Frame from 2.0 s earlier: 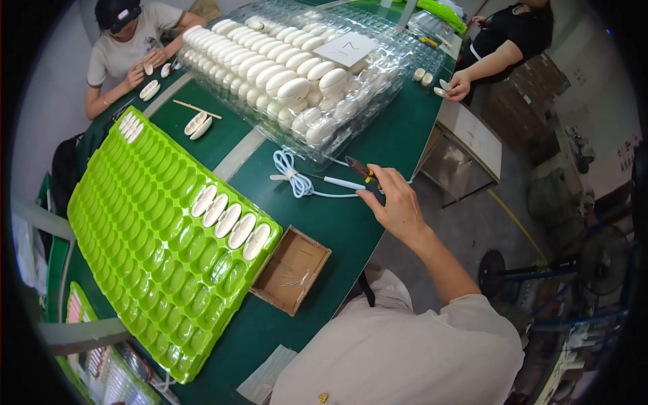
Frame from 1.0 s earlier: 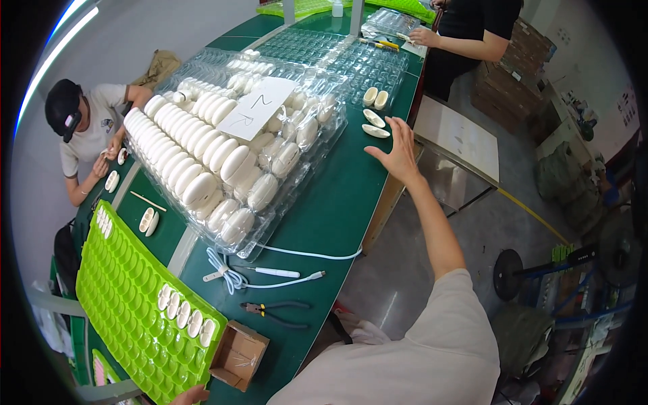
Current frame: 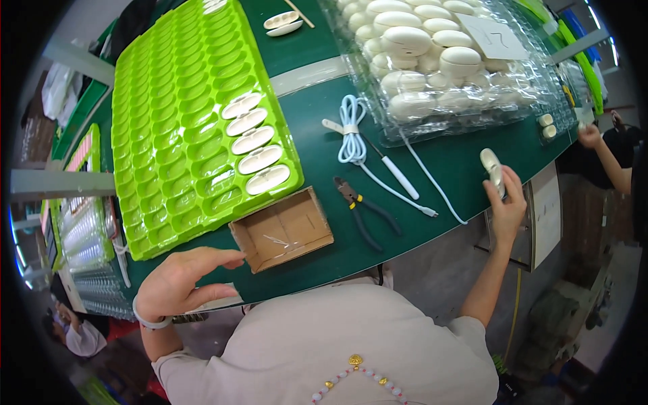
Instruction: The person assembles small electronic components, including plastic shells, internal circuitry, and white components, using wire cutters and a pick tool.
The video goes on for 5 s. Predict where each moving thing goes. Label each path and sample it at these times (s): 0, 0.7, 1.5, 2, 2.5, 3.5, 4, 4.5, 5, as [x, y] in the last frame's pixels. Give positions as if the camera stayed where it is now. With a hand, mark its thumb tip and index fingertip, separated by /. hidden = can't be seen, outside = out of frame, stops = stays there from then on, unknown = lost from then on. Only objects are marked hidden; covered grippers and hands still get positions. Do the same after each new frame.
white oval case lid: [497, 181] [433, 192] [421, 192] stops
white oval case lid: [490, 161] [422, 161] [408, 160] stops
white case insert with battery and circuit board: hidden hidden [504, 157] [211, 289] [164, 268] [202, 254] [142, 263] [171, 268] [194, 266]
white case insert with battery and circuit board: hidden hidden [502, 167] [266, 257] [204, 260] [199, 264] [196, 266] [209, 260] [218, 281]
left hand: [236, 300]/[240, 258] [205, 225]/[213, 224] [257, 251]/[249, 221] [222, 300]/[209, 276] [152, 265]/[159, 245] [155, 264]/[184, 232] [126, 270]/[130, 246] [152, 262]/[166, 247] [184, 256]/[190, 240]
right hand: [486, 183]/[498, 168] [402, 195]/[423, 168] [485, 171]/[500, 151] [271, 293]/[249, 275] [226, 283]/[216, 269] [206, 261]/[207, 250] [213, 267]/[196, 237] [234, 266]/[223, 255] [240, 283]/[233, 274]

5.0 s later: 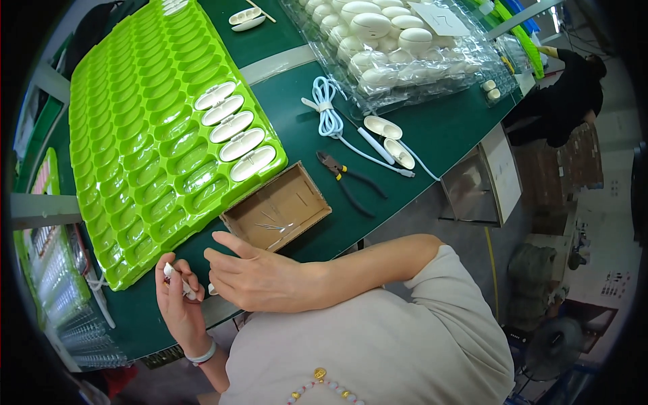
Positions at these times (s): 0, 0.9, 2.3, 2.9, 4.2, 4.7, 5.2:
white oval case lid: [399, 153] [286, 249] [224, 257] [220, 267] stops
white case insert with battery and circuit board: [180, 282] [214, 287] [200, 269] [207, 269] [208, 269] [211, 270] [215, 271]
left hand: [168, 273]/[169, 254] [254, 285]/[224, 276] [189, 277]/[192, 240] [217, 287]/[186, 246] [217, 294]/[194, 248] unknown
right hand: [238, 286]/[229, 277] [308, 256]/[296, 227] [232, 272]/[218, 244] [227, 282]/[218, 255] stops

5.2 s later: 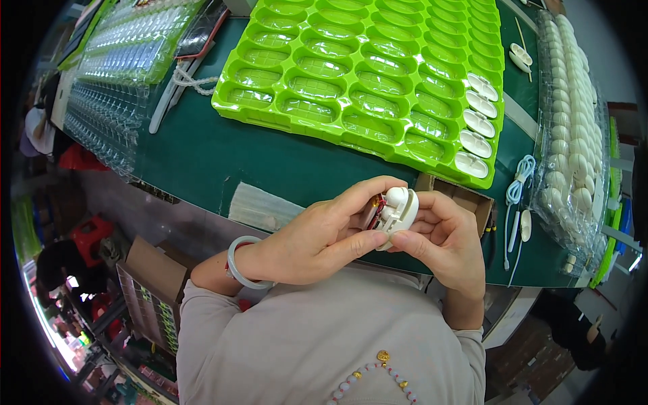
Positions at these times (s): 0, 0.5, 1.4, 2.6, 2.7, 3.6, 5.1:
white oval case lid: [404, 216] [401, 257] [323, 174] [378, 175] [377, 175] [374, 174] [313, 141]
white case insert with battery and circuit board: [388, 211] [385, 248] [330, 156] [389, 161] [388, 161] [386, 162] [317, 118]
left hand: [376, 238]/[397, 185] [384, 262]/[415, 207] [272, 155]/[323, 114] [358, 129]/[389, 136] [360, 128]/[390, 136] [362, 132]/[384, 142] [287, 96]/[310, 92]
right hand: [398, 234]/[398, 201] [402, 272]/[403, 224] [396, 220]/[417, 198] [401, 210]/[404, 195] [398, 207]/[405, 193] [385, 208]/[402, 199] [510, 228]/[517, 224]

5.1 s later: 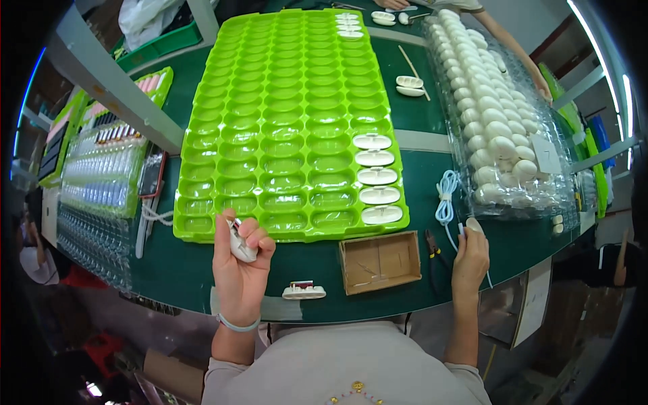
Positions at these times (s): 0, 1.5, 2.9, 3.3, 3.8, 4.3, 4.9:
white oval case lid: [241, 246] [268, 240] [282, 249] [295, 253] [301, 256] [289, 253] [285, 246]
white case insert with battery and circuit board: [238, 229] [274, 230] [289, 239] [302, 240] [309, 243] [298, 243] [300, 243]
thin wooden pick stick: [414, 73] [311, 276] [344, 271] [316, 294] [311, 290] [361, 229] [347, 238]
small metal hinge pin: hidden [286, 253] hidden hidden hidden [333, 228] [321, 248]
left hand: [214, 220]/[227, 213] [246, 210]/[263, 212] [252, 217]/[286, 218] [266, 219]/[303, 223] [284, 224]/[312, 229] [270, 222]/[300, 227] [330, 260]/[304, 227]
right hand: [463, 237]/[468, 229] [324, 292]/[299, 261] [337, 269]/[332, 241] [317, 259]/[312, 248] [319, 256]/[316, 248] [346, 223]/[342, 227] [331, 238]/[330, 239]

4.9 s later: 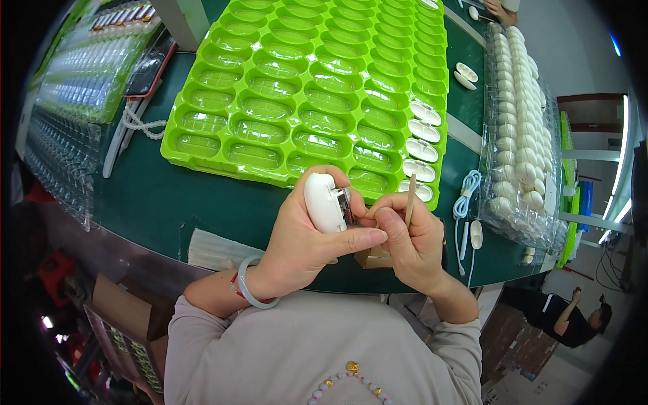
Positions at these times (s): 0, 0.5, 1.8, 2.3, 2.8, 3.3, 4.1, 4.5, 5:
white oval case lid: [322, 204] [335, 275] [318, 248] [191, 285] [277, 224] [323, 219] [322, 223] [332, 223] [409, 233]
white case insert with battery and circuit board: [343, 206] [350, 263] [340, 243] [206, 291] [297, 224] [343, 221] [341, 224] [357, 216] [409, 249]
thin wooden pick stick: [408, 218] [419, 226] [411, 243] [419, 246] [391, 251] [403, 250] [399, 250] [368, 237] [429, 292]
small metal hinge pin: [363, 217] [380, 218] [372, 228] [376, 239] hidden hidden hidden hidden hidden
left hand: [378, 236]/[350, 187] [372, 249]/[361, 250] [365, 241]/[343, 229] [237, 309]/[208, 274] [243, 176]/[300, 199] [295, 172]/[344, 195] [287, 176]/[342, 199] [300, 192]/[355, 198] [402, 242]/[417, 218]
right hand: [382, 209]/[374, 209] [383, 211]/[389, 199] [381, 231]/[377, 228] [387, 242]/[377, 238] [387, 262]/[357, 236] [360, 248]/[371, 220] [350, 247]/[364, 229] [333, 268]/[373, 209] [406, 265]/[431, 252]

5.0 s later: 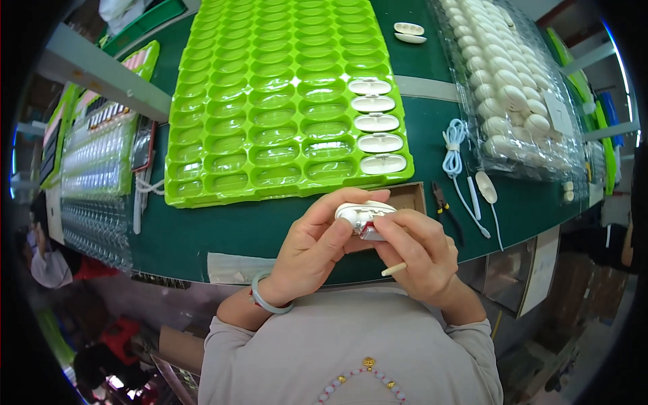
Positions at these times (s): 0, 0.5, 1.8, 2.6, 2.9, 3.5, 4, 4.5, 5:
white oval case lid: [364, 209] [371, 236] [548, 198] stops
white oval case lid: [486, 187] [486, 187] [486, 187] [486, 187] [486, 187] [490, 195] [365, 226] [362, 191] [354, 205]
white case insert with battery and circuit board: [366, 224] [371, 257] hidden hidden hidden hidden hidden hidden hidden
white case insert with battery and circuit board: [306, 252] [306, 252] [306, 252] [287, 241] [267, 227] [301, 223] [296, 236] [300, 221] [285, 220]
thin wooden pick stick: [407, 265] [416, 279] hidden [508, 200] [522, 183] [517, 210] [418, 221] [398, 220] [399, 218]
left hand: [344, 218]/[370, 191] [362, 241]/[366, 219] [250, 239]/[245, 215] [297, 259]/[286, 223] [279, 241]/[278, 217] [326, 231]/[309, 227] [347, 236]/[315, 233] [344, 222]/[311, 214] [322, 210]/[301, 213]
right hand: [380, 242]/[386, 221] [385, 266]/[372, 269] [554, 204]/[549, 203] [485, 197]/[489, 184] [502, 188]/[513, 177] [493, 203]/[493, 199] [388, 203]/[366, 218] [354, 210]/[353, 186] [350, 216]/[347, 198]

